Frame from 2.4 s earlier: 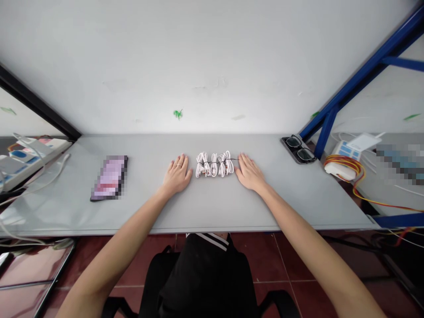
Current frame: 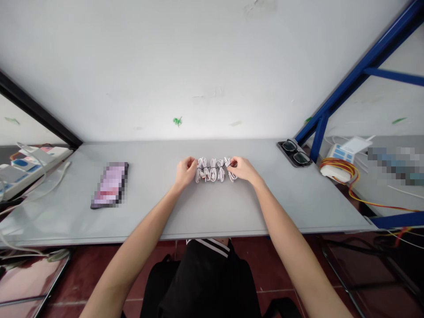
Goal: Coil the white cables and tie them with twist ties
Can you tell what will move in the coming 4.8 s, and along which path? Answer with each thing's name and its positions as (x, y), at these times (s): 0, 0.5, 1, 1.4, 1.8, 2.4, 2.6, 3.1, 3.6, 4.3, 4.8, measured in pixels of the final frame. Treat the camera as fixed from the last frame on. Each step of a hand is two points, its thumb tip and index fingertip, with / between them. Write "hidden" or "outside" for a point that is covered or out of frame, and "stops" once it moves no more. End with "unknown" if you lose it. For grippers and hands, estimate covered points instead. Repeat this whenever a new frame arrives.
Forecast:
coiled white cable: (230, 169) (228, 155) (214, 160) stops
black twist tie: (229, 166) (230, 153) (216, 159) (217, 163) (216, 163) (215, 166) (216, 164) stops
left hand: (197, 161)/(197, 167) (213, 166)/(213, 163) (216, 168)/(216, 161) (214, 170)/(215, 161) (217, 168)/(217, 166) (212, 168)/(213, 162) (216, 168)/(213, 162) (215, 167)/(213, 160) (216, 169)/(214, 166) stops
right hand: (229, 169)/(231, 168) (227, 154)/(233, 155) (221, 155)/(219, 161) (220, 161)/(222, 168) (218, 161)/(219, 165) (218, 166)/(220, 172) (218, 163)/(218, 169) (219, 160)/(220, 168) (219, 162)/(220, 167) (222, 156)/(219, 165) (218, 161)/(219, 168)

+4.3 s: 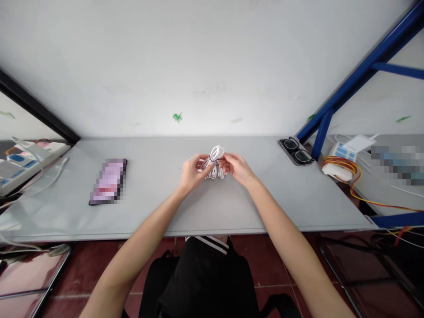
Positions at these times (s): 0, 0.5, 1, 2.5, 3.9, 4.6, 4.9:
coiled white cable: (214, 158) (213, 157) (212, 158) (211, 158) (210, 158) (222, 157) (233, 157)
black twist tie: (215, 159) (215, 158) (214, 157) (228, 144) (231, 148) stops
left hand: (215, 165)/(211, 160) (216, 164)/(213, 161) (212, 160)/(212, 163) (211, 160)/(213, 162) (213, 162)/(212, 163) (222, 172)/(222, 159) (210, 159)/(211, 157)
right hand: (222, 153)/(219, 162) (218, 158)/(219, 165) (220, 157)/(220, 162) (234, 149)/(233, 152) (241, 145)/(240, 146) (222, 156)/(222, 151) (233, 155)/(230, 151)

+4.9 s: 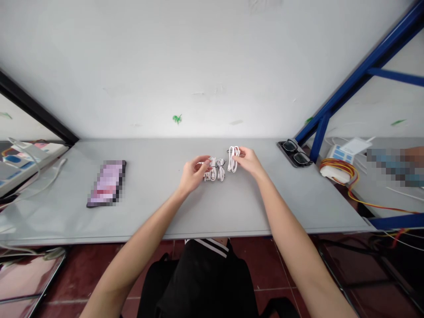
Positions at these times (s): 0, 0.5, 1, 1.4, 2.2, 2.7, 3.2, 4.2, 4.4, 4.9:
coiled white cable: (233, 159) (228, 157) (227, 158) (225, 157) (226, 152) stops
coiled white cable: (221, 170) (221, 170) (221, 170) (221, 170) (221, 169) (217, 165) (212, 157) (215, 157) (218, 161) (214, 160)
coiled white cable: (213, 170) (213, 170) (213, 170) (213, 170) (213, 165) (204, 166) (204, 159) stops
coiled white cable: (207, 175) (207, 175) (207, 175) (207, 175) (203, 161) (195, 160) stops
coiled white cable: hidden hidden hidden hidden (199, 160) (192, 159) stops
black twist tie: (221, 166) (221, 166) (221, 166) (221, 166) (220, 167) (218, 163) (214, 158) (215, 161) stops
left hand: (210, 161)/(211, 158) (208, 160)/(208, 161) (206, 161)/(208, 162) (205, 161)/(208, 161) (213, 177)/(219, 175) (207, 175)/(210, 173) (214, 164)/(214, 164) stops
right hand: (233, 157)/(231, 153) (226, 155)/(230, 142) (225, 164)/(226, 155) (226, 164)/(224, 155) (219, 172)/(224, 172) (217, 168)/(219, 168) (215, 158)/(214, 163) (220, 158)/(220, 165) (221, 161)/(223, 165) (217, 160)/(219, 168)

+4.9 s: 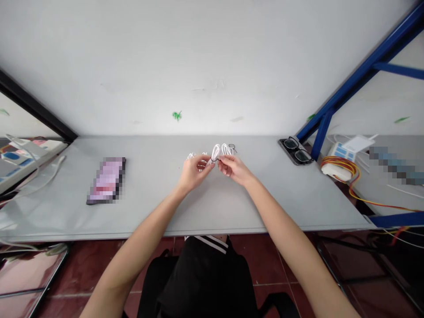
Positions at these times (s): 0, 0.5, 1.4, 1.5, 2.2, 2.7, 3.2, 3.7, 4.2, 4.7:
black twist tie: (215, 160) (216, 159) (217, 158) (217, 160) (218, 160) (218, 160) (216, 158) (214, 160) (214, 158) (222, 146)
left hand: (215, 164)/(213, 162) (217, 163)/(216, 169) (216, 162)/(215, 165) (218, 164)/(214, 165) (217, 163)/(217, 165) (215, 162)/(217, 166) (212, 159)/(212, 166) (213, 162)/(214, 161) (214, 159)/(212, 165) (214, 170)/(213, 171)
right hand: (218, 158)/(219, 165) (219, 157)/(220, 162) (220, 156)/(220, 162) (221, 154)/(220, 162) (219, 157)/(222, 164) (222, 162)/(221, 166) (223, 155)/(223, 163) (220, 162)/(220, 165) (220, 160)/(217, 163) (227, 152)/(226, 157)

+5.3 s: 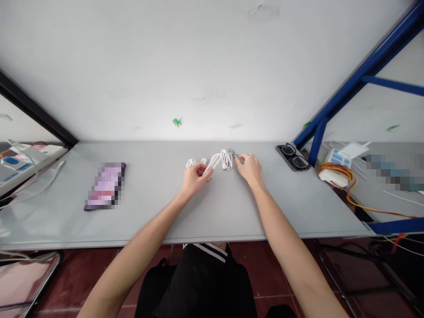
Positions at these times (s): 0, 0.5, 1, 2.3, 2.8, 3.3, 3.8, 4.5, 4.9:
coiled white cable: (203, 162) (203, 162) (203, 162) (203, 162) (209, 159) (215, 162) (212, 163) (214, 168) (215, 166)
black twist tie: hidden hidden hidden (206, 165) (211, 159) (216, 161) (212, 163) (215, 167) (215, 168)
left hand: (213, 170)/(211, 173) (211, 165)/(213, 168) (205, 165)/(207, 168) (204, 174)/(200, 174) (207, 169)/(202, 168) (214, 173)/(212, 167) (215, 168)/(212, 177) (216, 172)/(214, 180) (213, 172)/(213, 171)
right hand: (237, 158)/(238, 159) (206, 179)/(204, 164) (215, 170)/(213, 163) (215, 168)/(213, 169) (215, 161)/(214, 168) (217, 160)/(219, 168) (216, 163)/(217, 169) (216, 165)/(220, 171) (216, 169)/(219, 173)

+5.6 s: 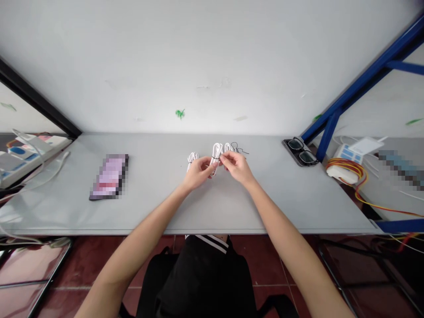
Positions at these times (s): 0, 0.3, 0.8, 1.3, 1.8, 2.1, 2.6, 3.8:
black twist tie: (217, 158) (219, 162) (218, 159) (217, 159) (232, 144) (241, 148) (241, 153) (242, 154)
left hand: (219, 163)/(218, 168) (218, 165)/(217, 164) (220, 163)/(217, 165) (217, 163)/(214, 168) (215, 169)/(211, 174) (211, 162)/(208, 167) (212, 172)/(212, 165) (200, 168)/(196, 171)
right hand: (220, 156)/(221, 163) (223, 162)/(226, 167) (224, 153)/(223, 159) (221, 157)/(221, 161) (236, 146)/(234, 150) (245, 148)/(243, 151) (242, 157)/(242, 160) (221, 160)/(228, 167)

